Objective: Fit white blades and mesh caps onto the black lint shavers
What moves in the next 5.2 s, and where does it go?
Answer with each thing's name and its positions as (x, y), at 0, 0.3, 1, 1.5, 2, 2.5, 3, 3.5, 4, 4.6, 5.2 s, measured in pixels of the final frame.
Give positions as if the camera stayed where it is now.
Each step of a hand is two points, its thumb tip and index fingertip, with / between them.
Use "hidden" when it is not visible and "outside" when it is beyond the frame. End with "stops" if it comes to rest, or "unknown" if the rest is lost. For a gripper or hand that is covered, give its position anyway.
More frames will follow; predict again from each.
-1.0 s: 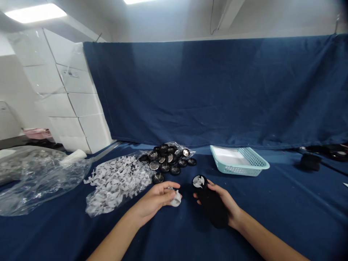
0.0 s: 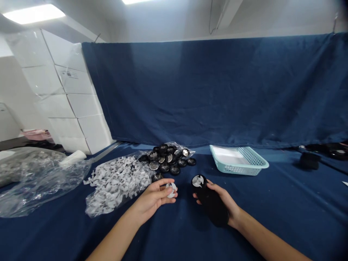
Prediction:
black lint shaver: (211, 201) (211, 201) (211, 201) (210, 202) (206, 207) (210, 204) stops
white blade: (172, 190) (172, 191) (172, 191) (171, 190) (171, 190) (173, 196) (174, 200) (175, 196) (173, 197) (174, 197) (173, 193)
left hand: (174, 189)/(175, 181) (174, 190)/(175, 181) (174, 191)/(173, 183) (173, 189)/(173, 181) (173, 191)/(173, 183) (176, 197)/(176, 187) (177, 206)/(179, 193) (179, 202)/(178, 188) (178, 202)/(178, 190) (178, 201)/(178, 189) (177, 196)/(176, 185)

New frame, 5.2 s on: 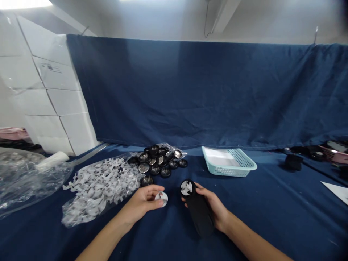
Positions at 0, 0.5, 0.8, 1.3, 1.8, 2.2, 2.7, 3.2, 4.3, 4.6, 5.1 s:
black-rimmed mesh cap: (147, 181) (147, 181) (147, 181) (147, 181) (148, 182) (149, 183) (168, 191) (163, 192) (176, 208) (176, 210) (177, 212)
left hand: (165, 203)/(165, 191) (163, 199)/(163, 191) (165, 199)/(164, 190) (161, 190)/(162, 189) (142, 176)/(154, 176) (151, 187)/(154, 185) (172, 177)/(173, 182) (172, 191)/(169, 189) (180, 205)/(182, 182) (180, 207)/(186, 189) (180, 209)/(185, 187)

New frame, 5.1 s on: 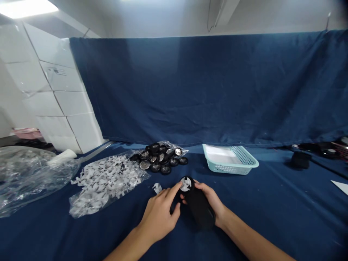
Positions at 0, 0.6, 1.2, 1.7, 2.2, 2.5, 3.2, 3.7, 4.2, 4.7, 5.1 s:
left hand: (177, 203)/(182, 183) (174, 209)/(184, 184) (176, 210)/(186, 189) (174, 214)/(186, 190) (173, 213)/(184, 191) (175, 218)/(186, 189) (173, 208)/(181, 182) (174, 208)/(186, 187) (172, 208)/(181, 186) (176, 217)/(183, 188) (184, 221)/(185, 190)

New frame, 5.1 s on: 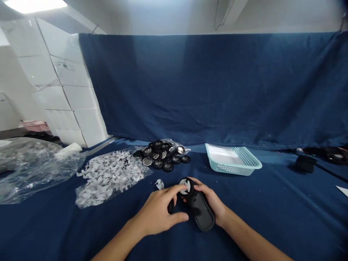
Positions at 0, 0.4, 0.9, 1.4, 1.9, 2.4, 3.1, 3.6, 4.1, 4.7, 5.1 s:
black lint shaver: (198, 204) (199, 202) (197, 206) (197, 204) (198, 204) (198, 204) (198, 204) (195, 203) (195, 206) (186, 204) (183, 209)
black-rimmed mesh cap: (171, 206) (170, 205) (170, 204) (170, 206) (168, 203) (164, 191) (159, 183) (181, 185) (181, 187) (172, 197) (169, 201)
left hand: (186, 217)/(188, 187) (186, 212)/(185, 188) (181, 211)/(183, 182) (183, 214)/(187, 187) (180, 209)/(183, 185) (177, 195)/(178, 183) (171, 180)/(167, 178) (179, 191)/(179, 173) (180, 196)/(184, 177) (173, 184)/(176, 202) (173, 182)/(174, 208)
right hand: (194, 187)/(187, 178) (196, 184)/(188, 178) (192, 188)/(185, 180) (194, 185)/(188, 178) (194, 185)/(187, 178) (194, 185)/(188, 178) (194, 184)/(188, 179) (191, 187)/(185, 180) (190, 188)/(186, 179) (185, 212)/(185, 193) (186, 219)/(175, 209)

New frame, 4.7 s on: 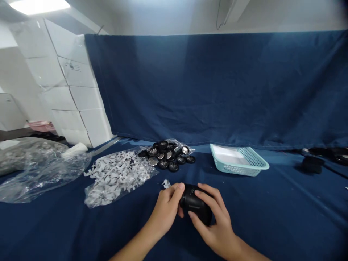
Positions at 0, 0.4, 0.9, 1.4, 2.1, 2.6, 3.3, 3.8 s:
black lint shaver: (196, 204) (193, 209) (202, 211) (204, 215) (200, 218) (198, 219) (206, 217) (206, 217)
white blade: (166, 184) (166, 184) (166, 184) (166, 184) (166, 184) (166, 184) (167, 187) (155, 161)
black-rimmed mesh cap: (182, 197) (179, 202) (189, 191) (187, 194) (185, 204) (188, 198) (191, 191) (190, 192)
left hand: (183, 184)/(186, 203) (182, 183)/(184, 208) (193, 202)/(190, 180) (189, 210)/(190, 184) (188, 191)/(181, 206) (190, 198)/(189, 192) (169, 191)/(172, 183) (162, 168)/(156, 157)
right hand: (195, 212)/(196, 194) (196, 219)/(187, 209) (199, 199)/(200, 182) (197, 197)/(194, 184) (194, 208)/(194, 193) (194, 201)/(194, 192) (203, 191)/(195, 186) (201, 192)/(194, 186)

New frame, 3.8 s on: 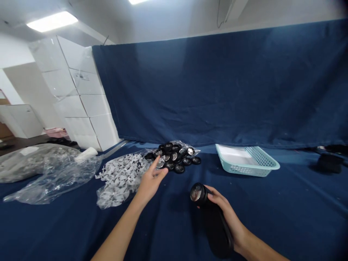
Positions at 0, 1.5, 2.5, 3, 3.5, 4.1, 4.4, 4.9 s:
black lint shaver: (214, 219) (205, 223) (207, 221) (208, 221) (212, 221) (214, 222) (211, 223) (206, 221)
white blade: (161, 163) (170, 167) stops
black-rimmed mesh cap: (196, 193) (188, 205) (191, 200) (193, 200) (193, 200) (193, 203) (192, 202) (190, 203)
left hand: (168, 169)/(162, 158) (193, 193)/(185, 210) (195, 214)/(194, 191) (197, 202)/(193, 202) (195, 220)/(198, 190) (193, 219)/(200, 192) (196, 219)/(196, 190) (192, 189)/(191, 208)
right hand: (208, 193)/(200, 187) (196, 205)/(195, 195) (199, 202)/(198, 193) (200, 204)/(197, 194) (202, 197)/(196, 193) (203, 198)/(195, 194) (200, 198)/(194, 194) (197, 206)/(195, 192)

